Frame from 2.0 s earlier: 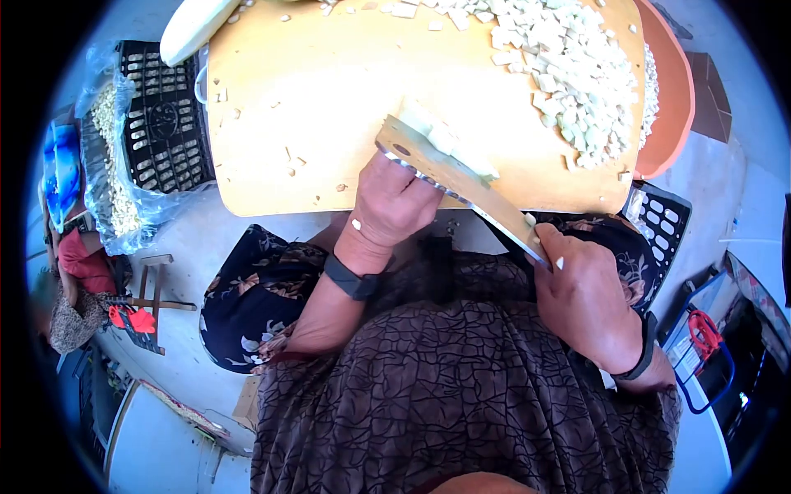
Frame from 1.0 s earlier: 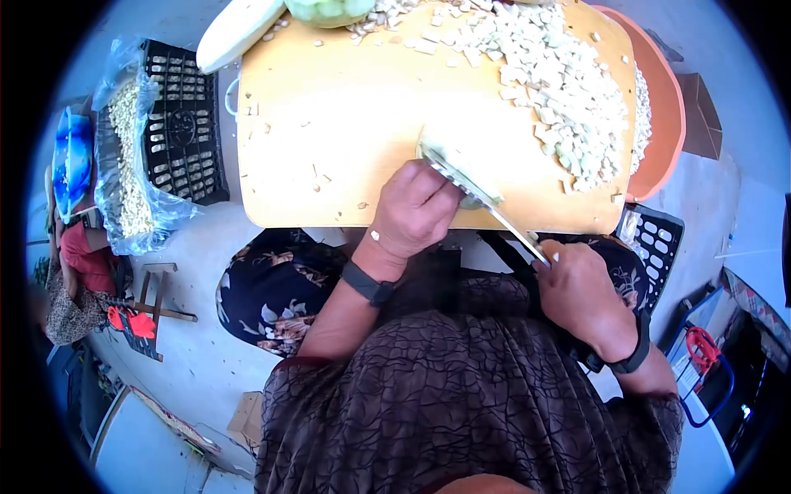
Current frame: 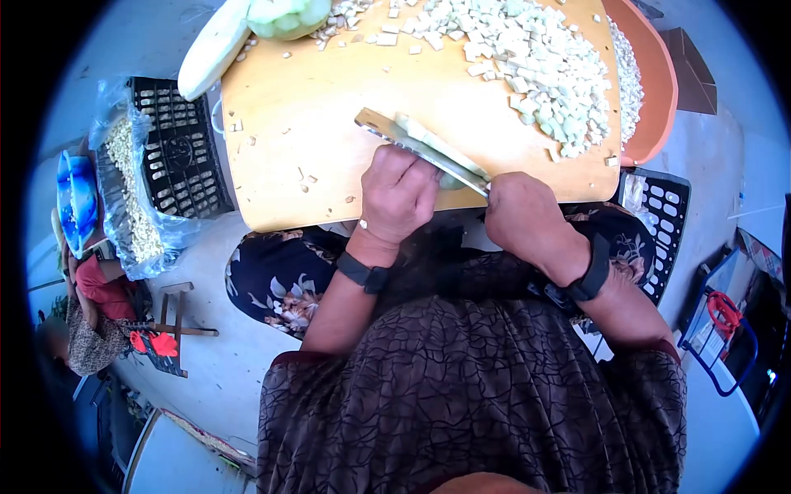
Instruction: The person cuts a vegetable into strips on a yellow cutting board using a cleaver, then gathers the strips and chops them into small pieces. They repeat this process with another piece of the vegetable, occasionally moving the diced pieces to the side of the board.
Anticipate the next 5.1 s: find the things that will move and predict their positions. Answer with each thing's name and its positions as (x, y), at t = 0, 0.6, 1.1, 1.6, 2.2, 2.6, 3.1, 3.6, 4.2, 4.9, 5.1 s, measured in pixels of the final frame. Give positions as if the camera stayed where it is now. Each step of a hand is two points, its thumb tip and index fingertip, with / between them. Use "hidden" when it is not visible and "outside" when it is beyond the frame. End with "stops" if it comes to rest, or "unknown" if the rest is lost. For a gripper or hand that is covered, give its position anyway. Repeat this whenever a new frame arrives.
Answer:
steel cleaver: (418, 148) (432, 141) (439, 142) (452, 126) (437, 163) (439, 183) (439, 189) (439, 185) (437, 178) (417, 158) (426, 153)
left hand: (429, 173)/(433, 163) (428, 168)/(432, 166) (426, 168)/(432, 165) (426, 170)/(431, 165) (424, 177)/(428, 166) (426, 181)/(431, 164) (425, 191)/(430, 170) (426, 185)/(430, 164) (429, 178)/(429, 165) (426, 176)/(430, 166) (425, 173)/(429, 170)
right hand: (496, 211)/(496, 212) (488, 197)/(498, 196) (500, 199)/(502, 183) (502, 200)/(498, 179) (509, 233)/(504, 206) (522, 250)/(515, 216) (533, 258)/(523, 216) (530, 247)/(524, 232) (522, 239)/(522, 235) (493, 218)/(495, 218) (493, 213)/(498, 214)

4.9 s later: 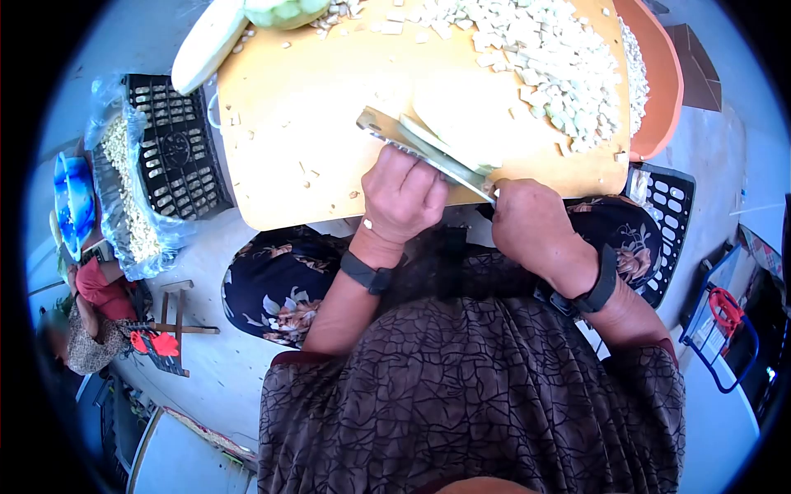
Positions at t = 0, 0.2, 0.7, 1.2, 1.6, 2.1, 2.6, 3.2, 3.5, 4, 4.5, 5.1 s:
steel cleaver: (423, 151) (432, 145) (449, 134) (436, 172) (437, 179) (434, 173) (432, 163) (425, 144) (443, 123) (435, 149) (440, 159) (441, 164)
peeled pale green vegetable piece: (442, 156) (451, 163) (449, 163) (437, 160) (433, 156) (434, 155) (434, 158) (441, 164) (440, 165) (442, 170) stops
left hand: (433, 169)/(437, 158) (431, 166)/(436, 162) (429, 173)/(437, 163) (425, 178)/(429, 168) (423, 183)/(430, 168) (425, 181)/(430, 172) stops
right hand: (501, 212)/(503, 213) (501, 207)/(506, 209) (506, 204)/(512, 199) (520, 243)/(528, 241) (524, 252)/(530, 245) (524, 234)/(523, 231) (508, 229)/(512, 225) (494, 209)/(496, 210) (492, 198)/(500, 197) (505, 222)/(503, 206) (513, 235)/(506, 218) (510, 233)/(513, 232)

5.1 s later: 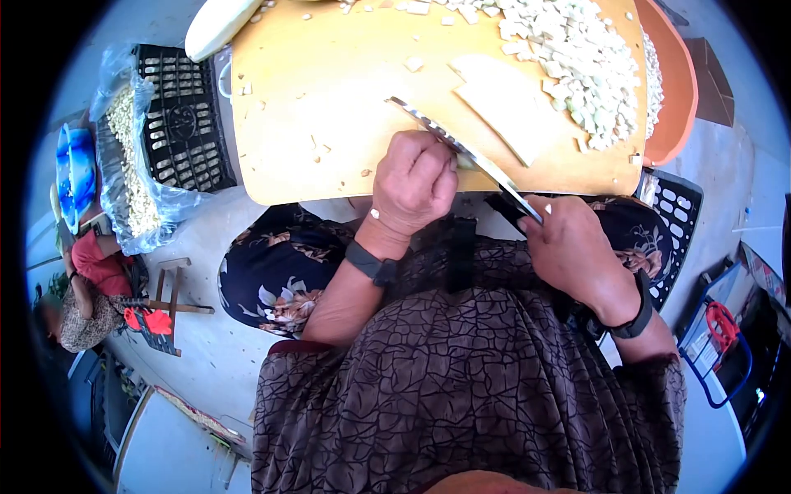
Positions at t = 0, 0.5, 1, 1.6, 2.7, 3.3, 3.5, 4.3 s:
steel cleaver: (460, 148) (453, 143) (439, 128) (447, 112) (435, 89) (446, 117) (449, 120) (482, 124)
peeled pale green vegetable piece: (459, 157) (458, 156) (458, 156) (456, 152) (447, 144) (452, 153) stops
left hand: (443, 160)/(447, 151) (442, 159)/(444, 151) (444, 157)/(448, 149) (440, 154)/(448, 150) (384, 152)/(386, 133) (435, 159)/(442, 148) stops
right hand: (527, 225)/(530, 224) (521, 220)/(524, 225) (508, 207)/(509, 210) (497, 188)/(509, 192) (482, 162)/(496, 165) (500, 207)/(509, 206) (503, 210)/(514, 219) (526, 220)/(529, 215)

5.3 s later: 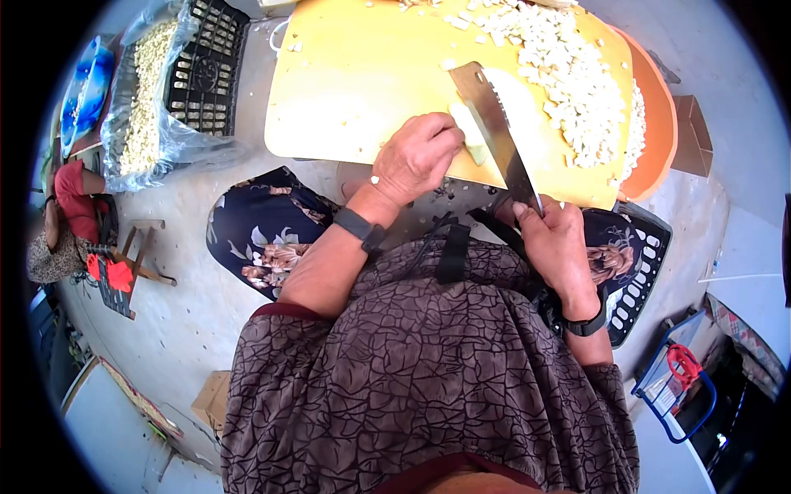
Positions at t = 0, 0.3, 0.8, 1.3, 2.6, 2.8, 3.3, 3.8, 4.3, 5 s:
steel cleaver: (494, 127) (492, 129) (512, 128) (534, 140) (551, 150) (554, 152) (550, 148) (548, 143) (546, 142) (536, 144)
peeled pale green vegetable piece: (470, 136) (471, 139) (479, 132) (501, 114) (511, 112) (510, 104) (510, 104) (505, 112) (477, 117) (507, 138)
stack of long pale vegetable slices: hidden hidden hidden (490, 124) (498, 136) (484, 119) (483, 34) (460, 35) stops
small pale vegetable sliver: hidden hidden (476, 149) hidden (339, 73) stops
left hand: (453, 148)/(458, 138) (455, 147)/(459, 137) (463, 150)/(474, 132) (444, 156)/(454, 135) (477, 136)/(514, 132) (461, 123)/(491, 115) (467, 46)/(501, 28) (488, 124)/(507, 92) (469, 127)/(449, 98) (490, 168)/(504, 133)
right hand: (522, 209)/(519, 206) (516, 207)/(519, 203) (529, 209)/(529, 212) (538, 213)/(539, 230) (549, 210)/(544, 226) (552, 213)/(547, 226) (551, 212)/(548, 221) (544, 210)/(542, 222) stops

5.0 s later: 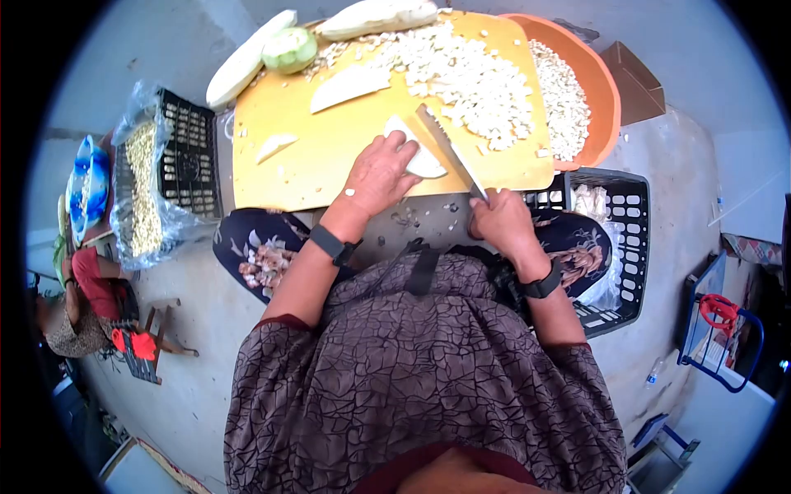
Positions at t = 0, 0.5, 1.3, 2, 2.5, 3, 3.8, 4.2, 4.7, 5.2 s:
steel cleaver: (447, 147) (455, 146) (449, 143) (422, 162) (422, 161) (419, 160) (413, 147) (412, 146) (405, 149) (410, 164)
peeled pale green vegetable piece: (417, 151) (420, 152) (423, 151) (429, 157) (429, 162) (428, 162) (422, 161) stops
left hand: (414, 181)/(415, 148) (411, 178)/(413, 153) (417, 177)/(415, 156) (418, 174)/(417, 163) (417, 175)/(420, 160) (419, 172)/(417, 160) (419, 171)/(417, 155) (418, 173)/(416, 156) (417, 170)/(416, 156) (413, 173)/(413, 163)
right hand: (471, 201)/(481, 208) (476, 200)/(485, 204) (477, 198)/(489, 198) (473, 206)/(475, 199) (480, 201)/(478, 198) (477, 203)/(477, 203) (462, 188)/(465, 193) (455, 187)/(456, 178) (459, 193)/(449, 170) (469, 209)/(460, 187)

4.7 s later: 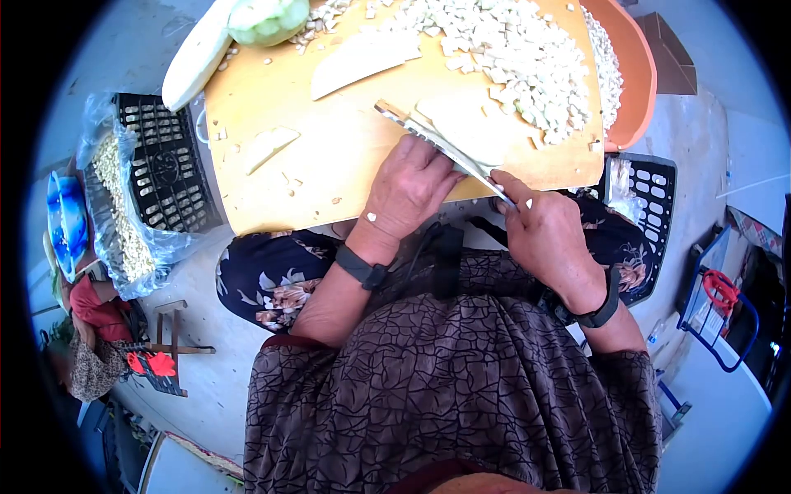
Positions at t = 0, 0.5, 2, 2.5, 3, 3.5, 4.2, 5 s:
steel cleaver: (439, 146) (445, 164) (436, 199) (427, 193) (437, 166) (449, 158) (441, 169) (440, 165)
peeled pale green vegetable piece: (450, 143) (449, 149) (446, 140) (424, 140) (424, 140) (429, 147) (431, 154) (440, 157)
rounded pale vegetable slice: hidden (467, 136) (463, 159) (337, 81) (318, 92) (330, 88) stops
left hand: (455, 173)/(454, 156) (449, 177)/(451, 165) (444, 148)/(464, 141) (327, 80)/(338, 57) (290, 90)/(295, 70) (403, 185)/(416, 171) (422, 182)/(434, 169) (424, 186)/(446, 171)
right hand: (510, 210)/(497, 178) (520, 227)/(510, 198) (506, 230)/(502, 200) (509, 227)/(503, 211) (505, 218)/(499, 201) (506, 212)/(502, 197) (515, 222)/(510, 198) (519, 217)/(511, 204)

